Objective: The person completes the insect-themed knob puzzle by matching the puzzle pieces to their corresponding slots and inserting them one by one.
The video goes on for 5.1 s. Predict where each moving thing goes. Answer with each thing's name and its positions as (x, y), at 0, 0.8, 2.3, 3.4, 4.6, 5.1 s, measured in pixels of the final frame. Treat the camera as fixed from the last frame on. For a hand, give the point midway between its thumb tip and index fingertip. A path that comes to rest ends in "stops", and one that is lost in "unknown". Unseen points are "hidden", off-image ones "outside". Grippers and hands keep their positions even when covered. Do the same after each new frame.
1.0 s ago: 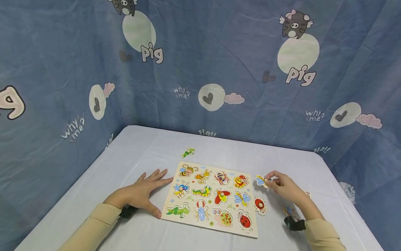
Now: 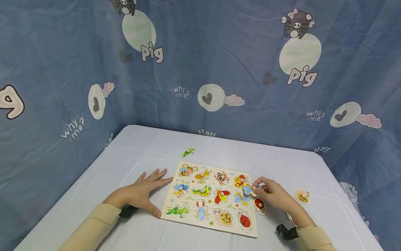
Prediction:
blue butterfly puzzle piece: (249, 190) (243, 197) stops
right hand: (246, 188) (239, 195) (237, 199) (236, 197) (205, 157) (192, 152)

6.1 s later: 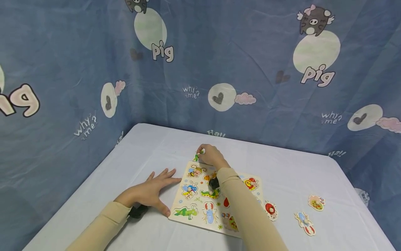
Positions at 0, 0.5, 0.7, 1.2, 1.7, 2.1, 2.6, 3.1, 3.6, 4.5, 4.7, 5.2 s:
green grasshopper puzzle piece: (199, 155) (200, 157) (201, 157) (208, 158) (214, 164) (218, 168) (219, 177) (215, 185) (210, 195) (191, 213) (188, 214) (187, 215)
right hand: (192, 154) (193, 156) (195, 157) (204, 157) (211, 162) (214, 168) (215, 177) (213, 185) (207, 194) (189, 212) (187, 213) (184, 213)

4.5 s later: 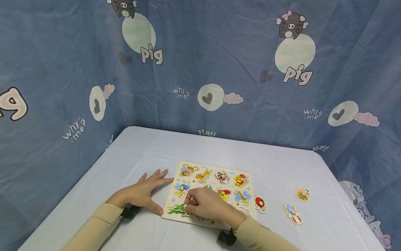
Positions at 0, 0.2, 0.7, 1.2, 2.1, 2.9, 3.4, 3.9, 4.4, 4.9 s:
right hand: (179, 207) (177, 208) (175, 208) (174, 210) (183, 210) (209, 203) (226, 198) (246, 195) (272, 193) (285, 204)

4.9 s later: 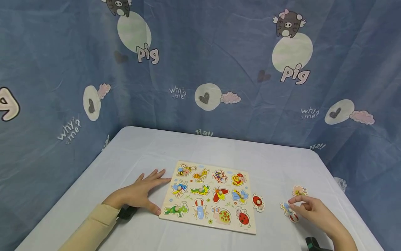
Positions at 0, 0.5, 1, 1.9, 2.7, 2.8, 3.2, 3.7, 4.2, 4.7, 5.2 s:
blue and red stag beetle puzzle piece: (289, 211) (289, 212) (289, 212) (288, 210) (286, 208) (285, 207) (284, 208) (282, 208) (281, 207) (278, 202) (272, 194)
right hand: (282, 203) (284, 209) (283, 209) (281, 208) (281, 206) (280, 207) (278, 206) (276, 208) (275, 207) (272, 201) (266, 193)

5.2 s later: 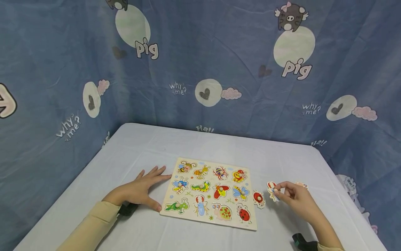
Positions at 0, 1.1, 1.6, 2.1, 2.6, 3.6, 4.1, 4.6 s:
blue and red stag beetle puzzle piece: (273, 191) (251, 185) (239, 187) (228, 191) (217, 196) (202, 206) stops
right hand: (267, 190) (244, 185) (233, 186) (223, 190) (212, 195) (198, 204) (195, 206) (194, 206)

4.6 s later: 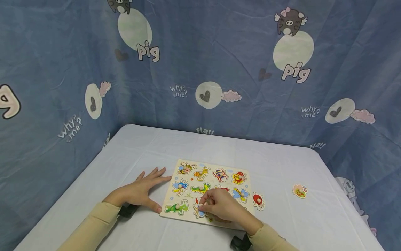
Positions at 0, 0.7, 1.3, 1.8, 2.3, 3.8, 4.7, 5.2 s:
right hand: (194, 207) (194, 208) (197, 207) (210, 200) (236, 190) (292, 186) (296, 194) (294, 194)

